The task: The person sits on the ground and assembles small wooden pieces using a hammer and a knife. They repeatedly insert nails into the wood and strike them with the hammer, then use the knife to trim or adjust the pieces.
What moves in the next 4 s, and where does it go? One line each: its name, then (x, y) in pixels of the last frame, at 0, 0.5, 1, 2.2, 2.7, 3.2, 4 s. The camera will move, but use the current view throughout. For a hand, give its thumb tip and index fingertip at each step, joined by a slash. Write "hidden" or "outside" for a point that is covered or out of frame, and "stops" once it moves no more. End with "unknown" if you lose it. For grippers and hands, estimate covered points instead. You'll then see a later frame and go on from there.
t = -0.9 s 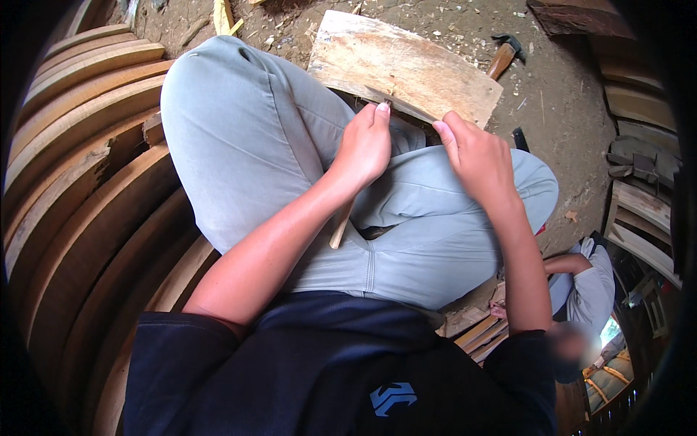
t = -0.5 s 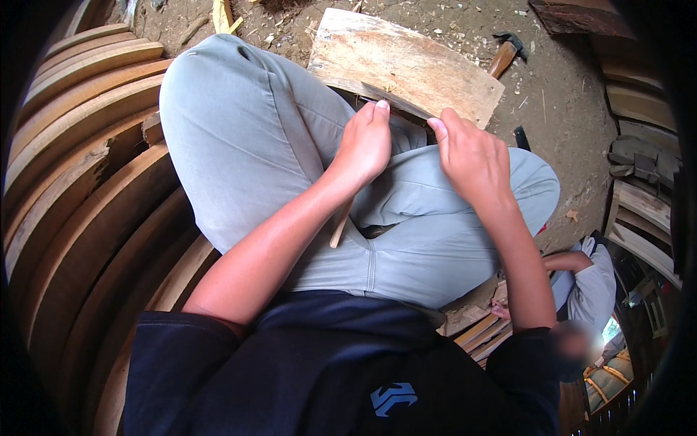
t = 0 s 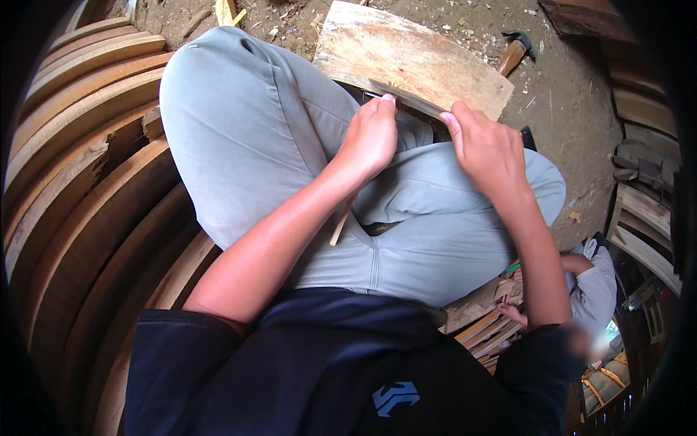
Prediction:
thin wooden stick with a nail: (360, 177) (361, 176) (363, 175) (371, 166) (367, 169) stops
right hand: (443, 118)/(460, 122) (445, 117)/(459, 120) (438, 121)/(455, 127) (459, 115)/(462, 127) (461, 109)/(469, 121) (448, 106)/(459, 116) (459, 107)/(466, 124)

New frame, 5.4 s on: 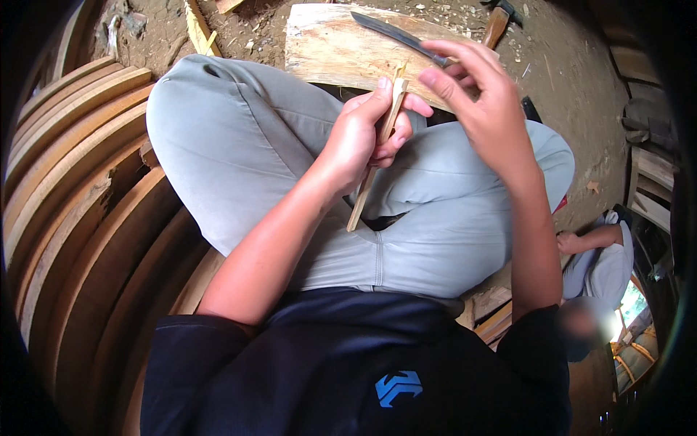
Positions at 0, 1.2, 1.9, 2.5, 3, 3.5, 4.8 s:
thin wooden stick with a nail: (379, 149) (386, 147) (397, 134) (405, 116) (402, 116) (408, 127) (450, 131)
left hand: (382, 75)/(422, 113) (388, 78)/(418, 119) (411, 106)/(421, 122) (421, 96)/(430, 99) (424, 113)/(422, 93) (434, 123)/(435, 104) (440, 136)/(435, 123)
right hand: (426, 74)/(436, 57) (506, 38)/(518, 18) (441, 65)/(431, 65) (451, 68)/(438, 66) (438, 72)/(434, 57) (443, 73)/(434, 51) (471, 158)/(465, 161)

